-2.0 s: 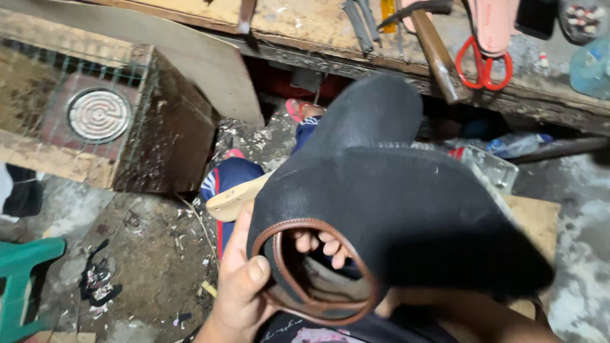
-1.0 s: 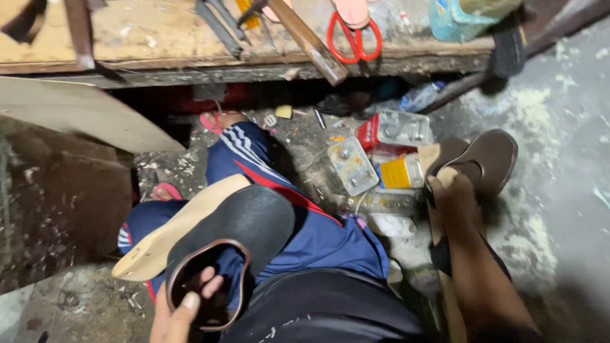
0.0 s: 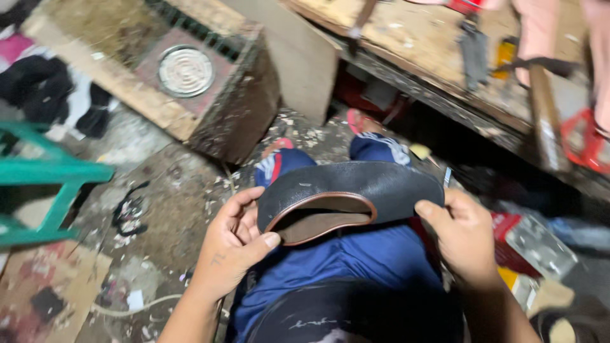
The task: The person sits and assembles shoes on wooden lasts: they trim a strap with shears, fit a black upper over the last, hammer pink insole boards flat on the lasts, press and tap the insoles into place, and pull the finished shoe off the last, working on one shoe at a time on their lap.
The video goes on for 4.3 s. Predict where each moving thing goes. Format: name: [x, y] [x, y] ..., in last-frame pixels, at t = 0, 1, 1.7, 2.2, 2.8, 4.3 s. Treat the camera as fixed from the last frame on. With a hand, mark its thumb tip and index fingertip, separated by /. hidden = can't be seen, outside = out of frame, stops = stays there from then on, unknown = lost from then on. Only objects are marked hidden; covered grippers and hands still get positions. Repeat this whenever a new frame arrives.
black shoe upper with brown trim: [348, 193] [151, 93] [158, 73] [170, 73] [160, 67] [328, 181]
left hand: [272, 239]/[263, 190] [129, 118]/[140, 124] [142, 101]/[154, 108] [151, 104]/[160, 108] [150, 101]/[157, 100] [257, 211]/[251, 163]
right hand: [424, 205]/[422, 198] [393, 205]/[393, 204] [397, 210]/[399, 209] [399, 213]/[401, 213] [399, 214]/[401, 214] [396, 183]/[389, 174]

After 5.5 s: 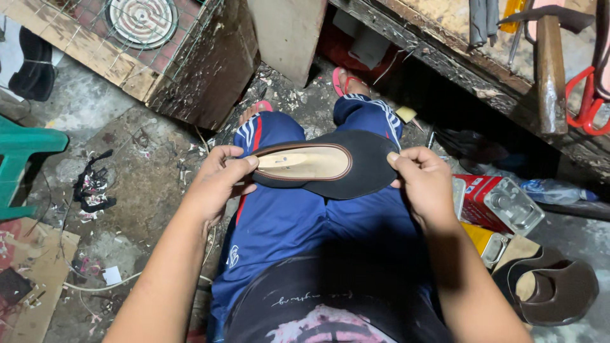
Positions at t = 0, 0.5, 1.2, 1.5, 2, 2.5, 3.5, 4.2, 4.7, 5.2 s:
black shoe upper with brown trim: [343, 164] [361, 166] [365, 166] [363, 165] [363, 166] [394, 161] [358, 180] [280, 143] [220, 125] [268, 166]
wooden shoe last with pink insole: [315, 163] [340, 166] [342, 165] [341, 165] [340, 166] [372, 186] [353, 227] [275, 146] [251, 146] [266, 173]
left hand: [252, 160]/[243, 152] [266, 164]/[273, 157] [278, 166]/[280, 160] [278, 165]/[280, 161] [275, 164]/[283, 160] [302, 208]/[309, 177] [362, 124]/[362, 123] [226, 92]/[245, 94] [165, 92]/[176, 95] [292, 172]/[253, 155]
right hand: [394, 156]/[396, 159] [421, 159]/[425, 159] [418, 160]/[423, 161] [418, 160]/[422, 161] [418, 161]/[423, 164] [460, 127]/[461, 129] [361, 99]/[363, 96] [338, 200]/[340, 202] [346, 176]/[343, 158] [331, 210]/[329, 133]

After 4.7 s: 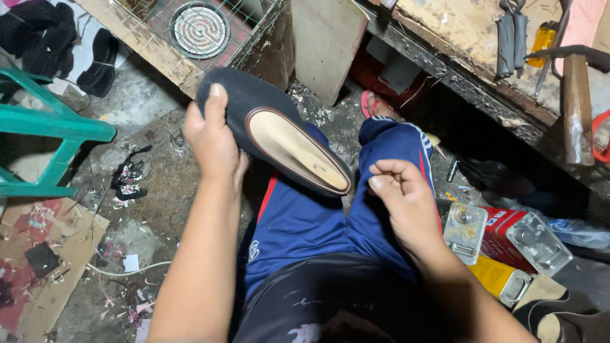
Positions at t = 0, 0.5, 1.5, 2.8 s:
black shoe upper with brown trim: [262, 124] [310, 150] [376, 180] [312, 118]
wooden shoe last with pink insole: [286, 145] [308, 155] [371, 189] [312, 126]
gray-handled lasting pliers: [511, 40] [511, 40] [511, 40] [525, 12]
left hand: [222, 90]/[230, 94] [329, 159]/[300, 138] [388, 173]/[376, 150] [316, 119]/[314, 94]
right hand: [370, 182]/[368, 166] [357, 199]/[362, 133] [401, 133]/[395, 133] [528, 9]/[534, 21]

